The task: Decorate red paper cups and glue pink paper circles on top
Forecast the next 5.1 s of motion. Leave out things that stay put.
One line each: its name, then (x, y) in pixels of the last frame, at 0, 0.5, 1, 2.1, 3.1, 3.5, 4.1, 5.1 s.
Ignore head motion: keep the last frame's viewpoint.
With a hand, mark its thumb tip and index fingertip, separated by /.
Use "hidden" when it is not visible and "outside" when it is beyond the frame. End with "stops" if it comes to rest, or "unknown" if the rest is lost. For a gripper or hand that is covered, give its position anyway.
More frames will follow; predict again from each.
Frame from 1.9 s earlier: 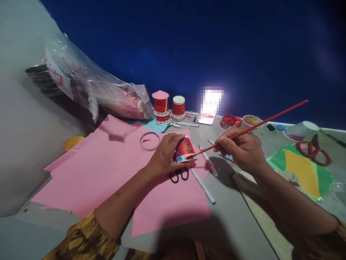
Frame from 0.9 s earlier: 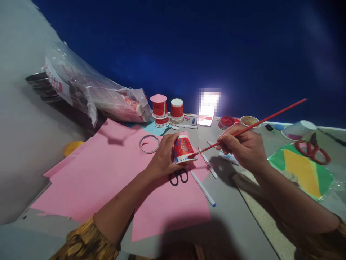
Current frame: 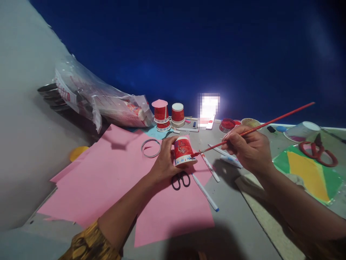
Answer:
long red paintbrush: (253, 129) (252, 130) (273, 131) (277, 138) (257, 135) (251, 136) (248, 135) (258, 131)
left hand: (195, 164)/(182, 138) (195, 163)/(181, 138) (195, 165)/(180, 137) (192, 170)/(187, 141) (187, 168)/(185, 140) (188, 168)/(185, 140) (187, 168)/(185, 140) (191, 168)/(185, 141)
right hand: (228, 133)/(227, 140) (226, 135)/(226, 142) (237, 126)/(230, 132) (230, 138)/(219, 133) (230, 142)/(224, 147) (227, 142)/(223, 146) (228, 140)/(223, 146) (240, 134)/(234, 139)

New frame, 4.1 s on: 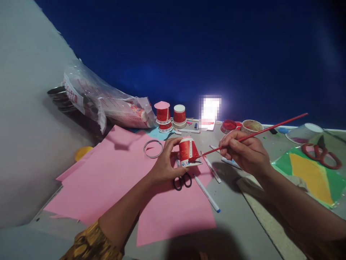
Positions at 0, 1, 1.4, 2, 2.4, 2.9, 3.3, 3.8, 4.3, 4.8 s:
long red paintbrush: (249, 136) (258, 132) (252, 135) (251, 135) (248, 130) (246, 131) (246, 131) (249, 130) (261, 125) (254, 128)
right hand: (229, 141)/(224, 146) (240, 135)/(235, 140) (236, 138)/(230, 143) (235, 138)/(230, 144) (235, 131)/(232, 138) (230, 133)/(229, 141) (229, 134)/(228, 141) (230, 135)/(228, 143) (243, 126)/(239, 135) (237, 130)/(233, 139)

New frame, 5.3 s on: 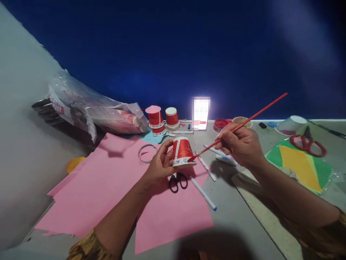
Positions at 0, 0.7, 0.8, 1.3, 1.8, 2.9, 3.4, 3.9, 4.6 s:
red patterned paper cup: (183, 152) (182, 152) (183, 152) (185, 154) (185, 167) (204, 183) (189, 160) stops
long red paintbrush: (238, 127) (239, 127) (241, 126) (214, 159) (201, 167) (255, 141) (267, 149) (250, 154) (249, 156)
left hand: (183, 169)/(175, 141) (183, 169)/(175, 141) (183, 169)/(175, 141) (183, 173)/(179, 141) (186, 179)/(182, 144) (197, 201)/(223, 182) (196, 182)/(186, 136) (194, 175)/(179, 143) (197, 176)/(180, 146)
right hand: (223, 131)/(220, 139) (224, 132)/(220, 141) (225, 130)/(221, 139) (196, 164)/(194, 138) (195, 173)/(187, 148) (231, 131)/(222, 130) (256, 138)/(240, 143) (236, 155)/(233, 156) (232, 157)/(228, 158)

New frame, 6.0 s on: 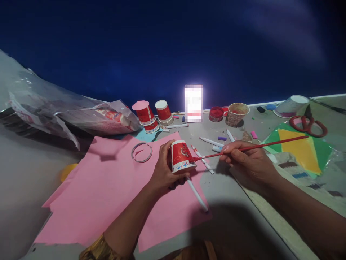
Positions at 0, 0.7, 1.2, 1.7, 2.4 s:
red patterned paper cup: (182, 157) (182, 157) (186, 159) (201, 167) (189, 161)
long red paintbrush: (249, 148) (253, 149) (247, 164) (221, 170) (263, 142)
left hand: (195, 173)/(175, 143) (195, 175)/(175, 143) (198, 180)/(177, 143) (208, 192)/(192, 145) (192, 180)/(185, 148)
right hand: (228, 151)/(226, 152) (228, 152)/(226, 155) (219, 163)/(216, 143) (206, 189)/(201, 147) (239, 144)/(232, 147)

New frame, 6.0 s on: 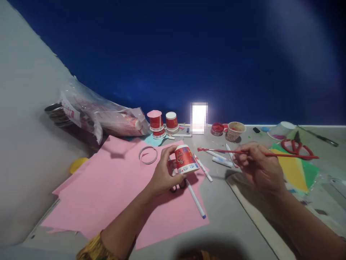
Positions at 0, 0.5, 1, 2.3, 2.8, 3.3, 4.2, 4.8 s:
long red paintbrush: (258, 153) (251, 160) (248, 156) (246, 159) (249, 158) (248, 158) (255, 156) (250, 157)
right hand: (251, 145)/(244, 149) (232, 158)/(230, 160) (230, 155)/(228, 159) (227, 158)/(227, 163) (229, 157)/(228, 162) (228, 158)/(228, 164) (234, 154)/(233, 159) (233, 156)/(231, 161)

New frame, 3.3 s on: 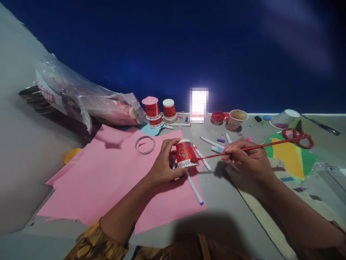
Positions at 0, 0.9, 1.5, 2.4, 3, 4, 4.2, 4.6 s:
long red paintbrush: (250, 148) (258, 146) (253, 147) (253, 147) (255, 147) (260, 147) (263, 146) (258, 143)
right hand: (229, 148)/(228, 154) (236, 144)/(234, 149) (235, 146)/(231, 151) (235, 146)/(232, 151) (235, 146)/(232, 152) (235, 149)/(233, 154) (238, 147)/(236, 152) (241, 142)/(238, 148)

